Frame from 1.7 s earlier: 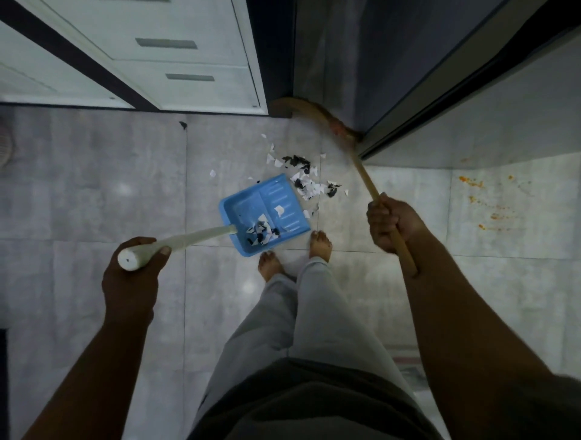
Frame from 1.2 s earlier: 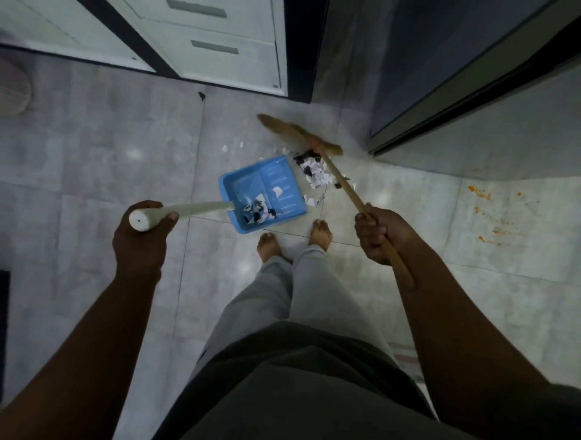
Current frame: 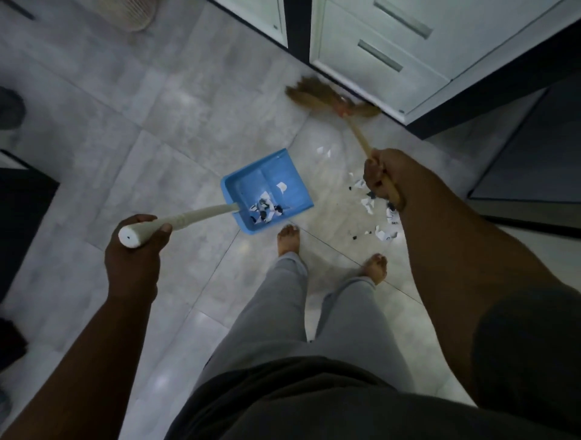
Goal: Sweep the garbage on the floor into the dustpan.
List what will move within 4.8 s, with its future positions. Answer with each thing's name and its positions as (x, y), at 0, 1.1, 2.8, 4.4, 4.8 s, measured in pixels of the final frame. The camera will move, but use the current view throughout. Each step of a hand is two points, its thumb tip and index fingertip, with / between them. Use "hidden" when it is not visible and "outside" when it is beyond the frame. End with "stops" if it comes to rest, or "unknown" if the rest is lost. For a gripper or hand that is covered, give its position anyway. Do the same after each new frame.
blue dustpan with long white handle: (265, 191) (298, 244) (363, 234) (338, 235) (329, 226)
straw broom with wooden handle: (356, 132) (438, 272) (428, 319) (387, 335) (393, 314)
black and white paper scraps: (374, 207) (392, 225) (376, 226) (325, 212) (316, 205)
left hand: (170, 231)/(157, 222) (211, 248)/(197, 240) (316, 192)/(313, 176) (279, 188)/(273, 171) (269, 195)/(262, 176)
right hand: (367, 153)/(370, 162) (461, 310)/(469, 330) (428, 364)/(429, 380) (390, 391)/(387, 413) (393, 351)/(391, 371)

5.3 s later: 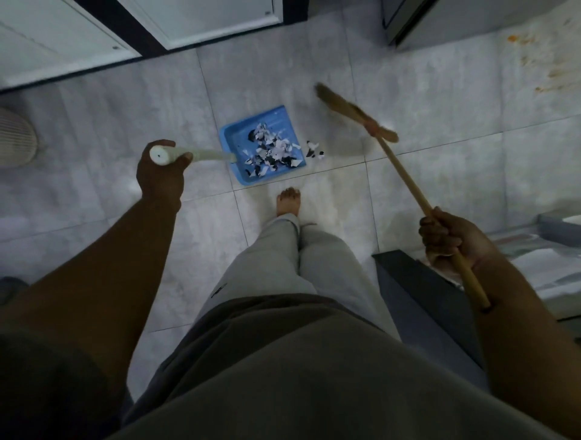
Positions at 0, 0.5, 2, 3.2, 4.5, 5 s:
blue dustpan with long white handle: (261, 145) (269, 177) (174, 170) (105, 192) hidden hidden
straw broom with wooden handle: (392, 157) (344, 238) (262, 201) (182, 142) hidden (94, 193)
black and white paper scraps: (271, 151) (276, 185) (176, 175) (108, 197) hidden hidden
left hand: (191, 159)/(176, 150) (200, 186)/(185, 177) (102, 183)/(85, 177) (47, 237)/(29, 239) unknown
right hand: (430, 209)/(437, 224) (364, 267)/(370, 283) (293, 230)/(288, 245) (237, 172)/(233, 190) unknown

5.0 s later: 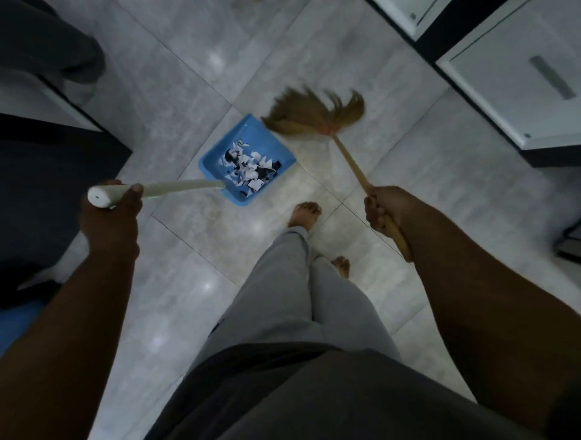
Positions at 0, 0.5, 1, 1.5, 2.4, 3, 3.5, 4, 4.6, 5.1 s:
blue dustpan with long white handle: hidden (339, 222) (427, 267) (432, 252) (472, 330) (545, 426) (580, 422) outside outside outside
straw broom with wooden handle: (347, 154) (477, 304) (547, 372) (435, 348) (451, 422) outside outside outside outside outside
black and white paper scraps: hidden (337, 229) (423, 272) (424, 255) (462, 332) (537, 424) (570, 421) outside outside outside
right hand: (370, 194)/(370, 202) (481, 341)/(485, 355) (531, 415)/(532, 436) (417, 395)/(420, 420) outside outside outside outside outside outside

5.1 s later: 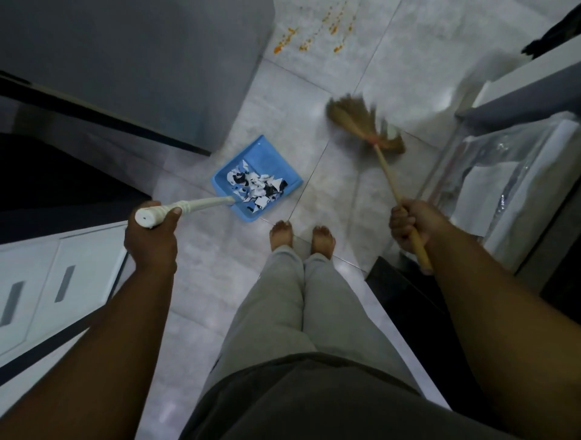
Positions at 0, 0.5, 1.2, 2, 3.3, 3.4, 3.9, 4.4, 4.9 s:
blue dustpan with long white handle: (256, 179) (228, 182) (210, 186) (291, 153) outside outside outside outside outside
straw broom with wooden handle: (385, 168) (338, 129) (308, 174) (380, 198) outside outside outside outside outside
black and white paper scraps: (256, 188) (228, 191) (211, 192) (288, 160) outside outside outside outside outside
left hand: (179, 208)/(162, 206) (145, 222)/(129, 222) (139, 229)/(128, 231) (230, 160)/(213, 155) outside outside outside outside unknown
right hand: (396, 203)/(401, 210) (373, 161)/(380, 173) (356, 204)/(364, 216) (396, 234)/(400, 248) outside outside outside unknown

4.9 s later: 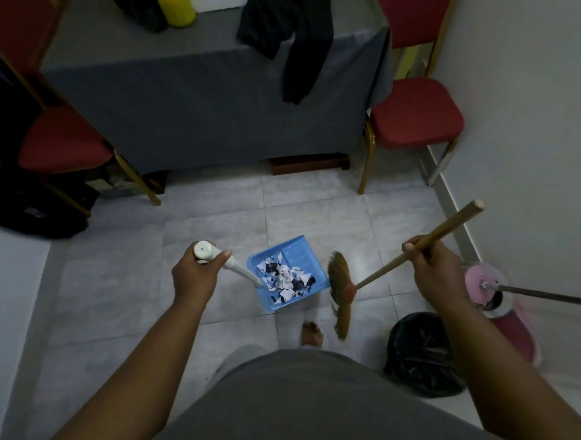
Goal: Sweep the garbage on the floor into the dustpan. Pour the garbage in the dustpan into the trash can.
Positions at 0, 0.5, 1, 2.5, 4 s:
blue dustpan with long white handle: (287, 273) (335, 200) (375, 188) (511, 298) (495, 301)
straw broom with wooden handle: (379, 272) (408, 232) (418, 251) (389, 370) (402, 347)
black and white paper scraps: (285, 279) (330, 212) (366, 206) (493, 308) (465, 307)
left hand: (228, 253)/(214, 249) (298, 171)/(290, 163) (372, 142)/(372, 135) (447, 277)/(474, 276) (398, 240)/(402, 239)
right hand: (407, 245)/(405, 247) (448, 216)/(443, 218) (458, 266)/(457, 265) (416, 422)/(414, 420) (430, 391)/(427, 388)

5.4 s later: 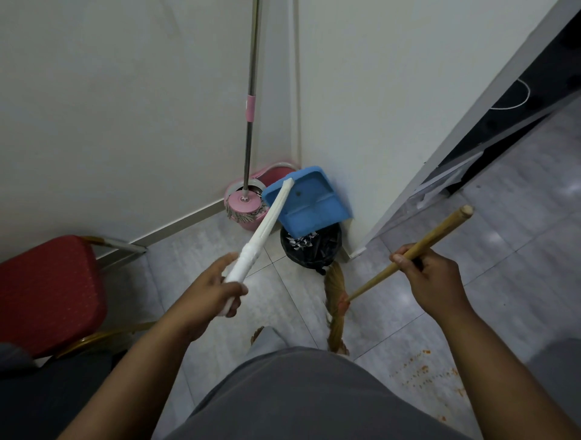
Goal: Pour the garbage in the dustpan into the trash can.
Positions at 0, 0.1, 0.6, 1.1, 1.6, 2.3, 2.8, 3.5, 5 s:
blue dustpan with long white handle: (306, 201) (300, 201) (246, 236) (245, 316) (317, 421) outside outside outside outside
straw broom with wooden handle: (374, 280) (373, 281) (360, 286) (367, 316) outside outside hidden hidden outside
left hand: (246, 289)/(245, 256) (239, 265)/(250, 239) (215, 203)/(208, 200) (252, 243)/(247, 234) (331, 332)/(337, 314) outside outside unknown
right hand: (396, 257)/(396, 259) (393, 256)/(393, 258) (382, 262)/(381, 265) (402, 301)/(399, 302) outside unknown

